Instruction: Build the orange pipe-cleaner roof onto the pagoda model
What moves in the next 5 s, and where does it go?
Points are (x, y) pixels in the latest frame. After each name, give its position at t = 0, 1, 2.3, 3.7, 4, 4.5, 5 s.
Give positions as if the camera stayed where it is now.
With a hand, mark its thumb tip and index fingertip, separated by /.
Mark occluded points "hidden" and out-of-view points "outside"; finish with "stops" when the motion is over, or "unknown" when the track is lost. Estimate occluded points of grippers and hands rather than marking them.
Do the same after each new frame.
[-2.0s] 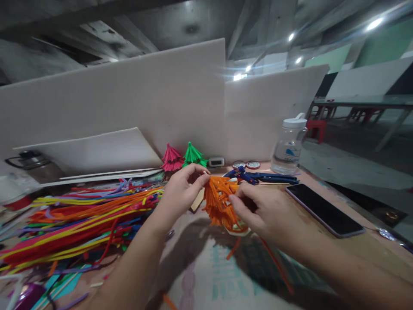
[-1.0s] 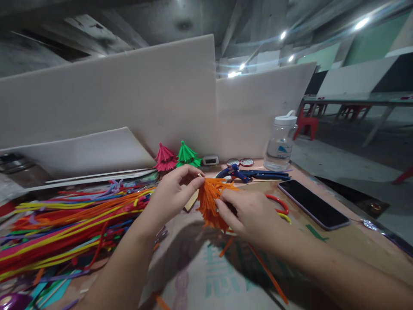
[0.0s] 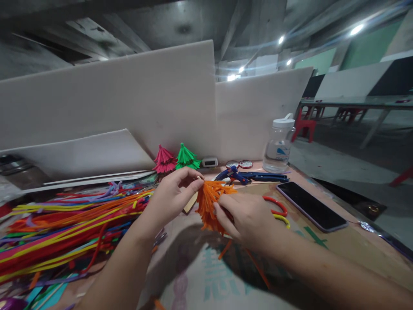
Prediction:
long orange pipe cleaner: (256, 264) (232, 257) (217, 257) (221, 252) (223, 251) (227, 256) (227, 256)
red and yellow scissors: (277, 210) (277, 210) (277, 210) (277, 210) (277, 210) (277, 210) (260, 214)
left hand: (203, 181)/(203, 182) (201, 178)/(201, 179) (206, 182)/(206, 181) (207, 180)/(206, 180) (208, 179)/(209, 176) (194, 184)/(195, 187) (215, 209)/(202, 183)
right hand: (219, 204)/(223, 216) (221, 222)/(227, 225) (225, 207)/(221, 205) (223, 205)/(221, 208) (219, 212)/(219, 218) (246, 204)/(254, 216) (261, 215)/(248, 202)

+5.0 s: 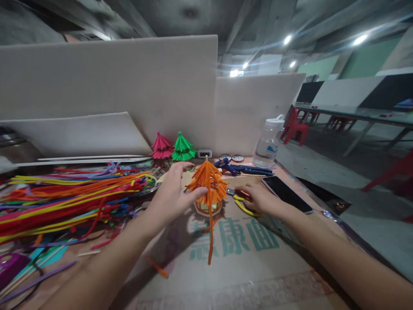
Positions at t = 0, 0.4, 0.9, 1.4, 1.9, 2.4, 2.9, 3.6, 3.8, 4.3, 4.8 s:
long orange pipe cleaner: (211, 220) (211, 220) (211, 220) (213, 218) (215, 220) (220, 221) (216, 219) (217, 219) (218, 220) (201, 219) (197, 223)
red and yellow scissors: (243, 199) (251, 200) (246, 198) (256, 194) stops
left hand: (205, 189)/(195, 167) (215, 199)/(209, 181) (208, 190)/(202, 164) (207, 189)/(206, 165) (207, 190)/(206, 166) (206, 192)/(208, 165) (207, 193)/(208, 166) (208, 193)/(209, 167) (209, 194)/(210, 168) (197, 188)/(201, 164) (202, 185)/(202, 165)
right hand: (244, 201)/(235, 190) (250, 200)/(246, 193) (244, 195)/(242, 191) (215, 188)/(215, 189) (212, 195)/(212, 199) (214, 196)/(213, 200) (218, 186)/(211, 184) (218, 184)/(212, 180) (218, 184)/(212, 182) (222, 179)/(221, 181) (220, 185)/(212, 175)

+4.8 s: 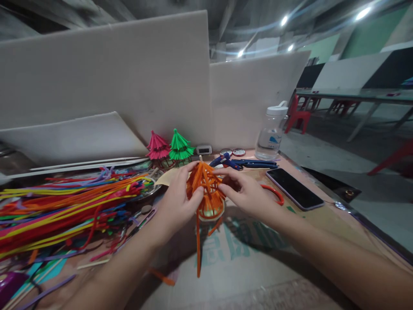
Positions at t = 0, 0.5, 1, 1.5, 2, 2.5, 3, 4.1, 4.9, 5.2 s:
orange pipe-cleaner pagoda model: (206, 189) (209, 192) (208, 194) (207, 196) stops
long orange pipe cleaner: (198, 229) (197, 232) (198, 239) stops
red and yellow scissors: (271, 193) (271, 193) (271, 193) (271, 193) (271, 193) (271, 193) (271, 193) (249, 197) (285, 176) (279, 188)
left hand: (201, 186)/(200, 164) (202, 187)/(203, 165) (202, 185)/(198, 161) (167, 163)/(171, 168) (211, 204)/(196, 201) (211, 207)/(204, 205) (171, 170)/(173, 182) (201, 202)/(207, 172) (200, 199)/(207, 173) (200, 198)/(207, 173)
right hand: (221, 185)/(211, 174) (221, 189)/(211, 186) (221, 187)/(212, 184) (229, 177)/(221, 172) (220, 202)/(211, 192) (218, 216)/(212, 220) (254, 163)/(256, 176) (252, 202)/(248, 192) (272, 181)/(264, 175) unknown

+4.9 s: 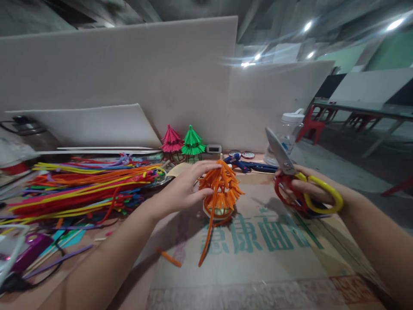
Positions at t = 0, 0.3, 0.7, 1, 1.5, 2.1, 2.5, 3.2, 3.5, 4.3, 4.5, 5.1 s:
red and yellow scissors: (296, 179) (289, 190) (279, 209) (274, 209) (266, 206) (265, 205) (263, 209) (254, 191) (259, 181) stops
short orange pipe-cleaner piece: hidden hidden hidden hidden hidden hidden hidden hidden (222, 221) (224, 223) (225, 220) (190, 150)

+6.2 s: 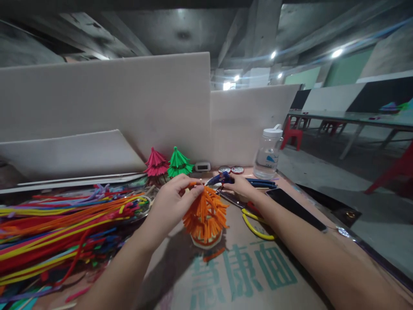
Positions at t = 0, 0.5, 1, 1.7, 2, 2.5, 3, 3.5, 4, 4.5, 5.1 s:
orange pipe-cleaner pagoda model: (205, 215) (189, 212) (188, 217) (187, 211) stops
blue hot glue gun: (223, 179) (232, 167) (230, 135) (239, 216) (235, 218) stops
short orange pipe-cleaner piece: (192, 183) (175, 176) (179, 179) (177, 179) stops
left hand: (202, 186)/(203, 187) (186, 179)/(187, 181) (187, 183)/(189, 187) stops
right hand: (223, 184)/(223, 179) (226, 176)/(224, 176) (218, 146)/(218, 146) (223, 227)/(224, 221) (221, 227)/(222, 216) (222, 226)/(223, 217) (222, 224)/(225, 218) (222, 225)/(225, 219) stops

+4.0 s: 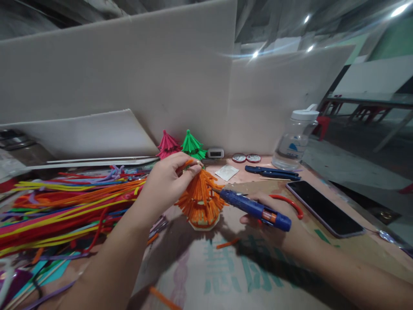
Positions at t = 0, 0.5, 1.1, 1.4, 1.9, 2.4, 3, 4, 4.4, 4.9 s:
blue hot glue gun: (254, 208) (253, 209) (254, 209) (252, 207) (260, 209) stops
short orange pipe-cleaner piece: (189, 163) (189, 163) (188, 163) (188, 163) (189, 163) (197, 168) stops
left hand: (200, 166)/(200, 171) (200, 166)/(202, 171) (200, 166)/(201, 172) (199, 166)/(200, 172) (200, 167)/(203, 172) (207, 170)/(209, 176) stops
right hand: (238, 216)/(242, 210) (238, 217)/(239, 209) (239, 217)/(240, 208) (238, 215)/(242, 209) (243, 219)/(243, 208) (242, 216)/(243, 200) stops

